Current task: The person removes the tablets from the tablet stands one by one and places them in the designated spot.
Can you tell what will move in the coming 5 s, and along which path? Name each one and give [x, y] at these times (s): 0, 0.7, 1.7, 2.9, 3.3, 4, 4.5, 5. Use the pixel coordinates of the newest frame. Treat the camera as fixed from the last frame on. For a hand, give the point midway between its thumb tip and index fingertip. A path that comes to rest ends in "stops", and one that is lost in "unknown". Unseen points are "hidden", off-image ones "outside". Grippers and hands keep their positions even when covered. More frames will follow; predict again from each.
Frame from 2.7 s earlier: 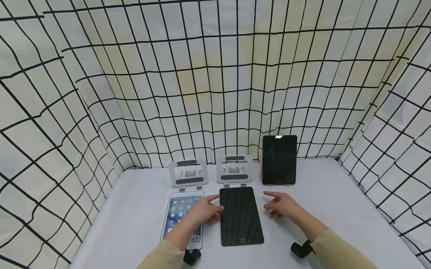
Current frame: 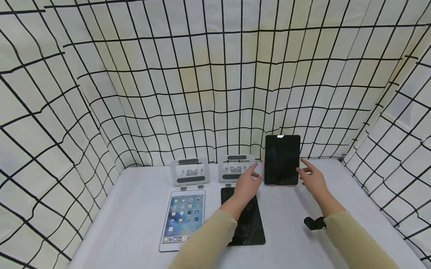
left hand: [250, 169] [256, 161] [258, 156] [257, 155] [257, 155] [256, 153] [257, 153] [257, 159]

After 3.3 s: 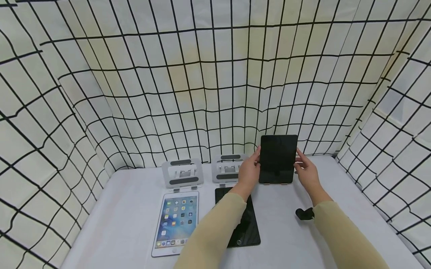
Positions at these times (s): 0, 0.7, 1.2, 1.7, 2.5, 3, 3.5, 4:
black tablet: [277, 159] [278, 158] [279, 159] [279, 166] [281, 183] [283, 191] [289, 202] [292, 214]
left hand: [251, 154] [250, 152] [250, 152] [251, 159] [252, 175] [254, 185] [259, 194] [261, 204]
right hand: [287, 155] [288, 154] [289, 155] [289, 161] [290, 175] [291, 184] [297, 194] [299, 204]

